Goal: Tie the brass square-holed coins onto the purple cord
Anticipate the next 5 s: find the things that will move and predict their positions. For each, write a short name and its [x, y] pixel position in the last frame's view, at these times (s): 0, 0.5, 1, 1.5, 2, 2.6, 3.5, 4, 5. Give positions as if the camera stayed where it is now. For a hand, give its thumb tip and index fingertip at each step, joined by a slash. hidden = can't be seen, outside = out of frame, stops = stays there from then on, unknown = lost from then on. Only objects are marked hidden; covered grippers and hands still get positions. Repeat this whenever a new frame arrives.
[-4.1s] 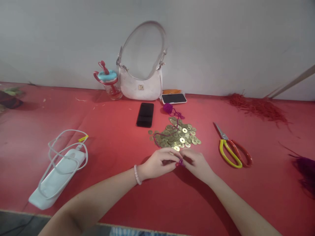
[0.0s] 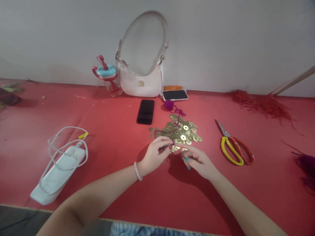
purple cord with tied brass coins: [174, 149] [178, 152] [178, 151] [181, 158] [181, 160] [177, 154] [176, 151] [177, 150] [179, 152]
left hand: [170, 148]/[175, 146] [174, 154]/[177, 152] [175, 154]/[179, 153] [177, 159]/[182, 159] [178, 163]/[183, 164] [174, 157]/[177, 156] [172, 154]/[177, 152] [174, 150]/[176, 150] [175, 154]/[180, 153]
right hand: [186, 159]/[175, 146] [183, 152]/[177, 150] [183, 152]/[181, 153] [184, 152]/[181, 152] [184, 150]/[181, 149] [186, 150]/[186, 148] [182, 160]/[180, 164] [187, 153]/[183, 152] [184, 151]/[182, 150]

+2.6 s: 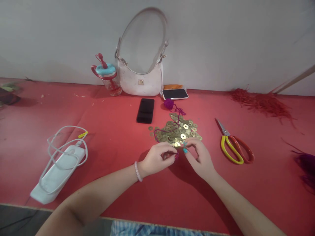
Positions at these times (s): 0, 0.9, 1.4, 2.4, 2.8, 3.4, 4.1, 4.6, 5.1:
left hand: [174, 156]/[177, 155] [171, 153]/[177, 151] [174, 150]/[175, 149] [175, 153]/[180, 152] stops
right hand: [186, 149]/[186, 147] [182, 159]/[180, 163] [187, 152]/[182, 151] [184, 150]/[181, 149] [184, 152]/[180, 153] [181, 154]/[178, 153] [185, 153]/[179, 153] [182, 155]/[180, 154] [183, 154]/[177, 152]

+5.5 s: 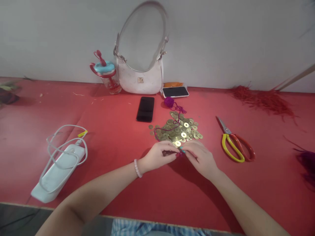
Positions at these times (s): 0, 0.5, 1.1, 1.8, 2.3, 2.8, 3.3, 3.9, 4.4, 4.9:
purple cord with tied brass coins: [180, 153] [179, 155] [173, 142] [173, 143] [176, 150] [178, 149] [177, 149] [181, 151] [183, 154] [179, 149]
left hand: [178, 156]/[182, 155] [181, 158]/[185, 156] [169, 142]/[173, 140] [170, 143]/[174, 143] [173, 149]/[179, 148] [174, 151]/[180, 150] [174, 151]/[180, 152] [175, 153]/[181, 154] [179, 158]/[183, 158] [177, 151]/[181, 151]
right hand: [185, 150]/[181, 150] [181, 154]/[180, 158] [188, 153]/[186, 135] [177, 156]/[181, 164] [174, 156]/[180, 168] [177, 152]/[180, 159] [178, 154]/[175, 146] [199, 142]/[197, 141] [193, 139]/[192, 138] [185, 147]/[183, 139]

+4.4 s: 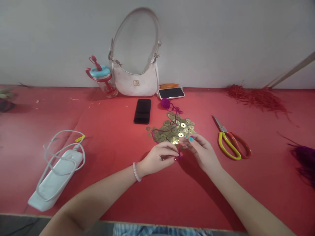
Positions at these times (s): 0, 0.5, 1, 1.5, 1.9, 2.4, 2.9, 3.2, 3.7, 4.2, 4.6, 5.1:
purple cord with tied brass coins: [180, 154] [176, 149] [173, 147] [170, 146] [169, 147] [174, 149] [174, 148] [174, 150] [174, 149] [174, 147] [170, 148] [167, 144]
left hand: [176, 158]/[180, 158] [174, 152]/[178, 152] [170, 149]/[175, 147] [168, 147]/[173, 144] [168, 146]/[172, 144] [173, 150]/[176, 149] [171, 149]/[174, 148] [170, 150]/[175, 150] [174, 159]/[181, 159] [171, 156]/[175, 155] [167, 150]/[171, 149] [164, 145]/[167, 143]
right hand: [189, 139]/[189, 138] [181, 147]/[179, 140] [180, 155]/[175, 146] [184, 161]/[174, 151] [183, 165]/[170, 158] [179, 150]/[171, 145] [178, 146]/[174, 145] [176, 144]/[171, 144] [175, 143]/[172, 143] [178, 142]/[177, 139] [175, 151]/[172, 152] [174, 154]/[166, 151]

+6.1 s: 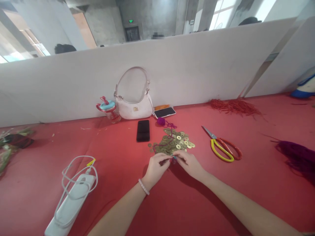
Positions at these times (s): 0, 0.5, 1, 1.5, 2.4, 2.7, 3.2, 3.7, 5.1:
left hand: [170, 160]/[174, 159] [169, 160]/[172, 159] [169, 160]/[172, 159] [169, 161]/[172, 158] [169, 161]/[172, 159] [171, 164]/[174, 163] [175, 167]/[177, 166] [174, 163]/[175, 166] [168, 155]/[170, 152]
right hand: [176, 157]/[173, 157] [176, 157]/[173, 159] [177, 156]/[174, 156] [175, 157]/[173, 158] [176, 157]/[172, 159] [176, 157]/[173, 158] [181, 162]/[175, 163] [180, 161]/[174, 161] [175, 166]/[167, 167]

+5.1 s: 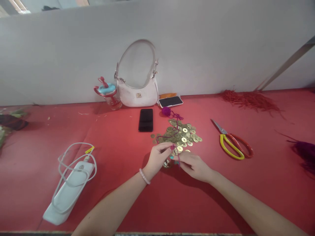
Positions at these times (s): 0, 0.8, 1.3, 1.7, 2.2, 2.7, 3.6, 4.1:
right hand: [180, 161]/[172, 161] [182, 157]/[182, 156] [177, 164]/[179, 169] [178, 160]/[182, 167] [178, 159]/[182, 166] [175, 160]/[175, 163] [175, 159]/[180, 166] [175, 153]/[178, 159]

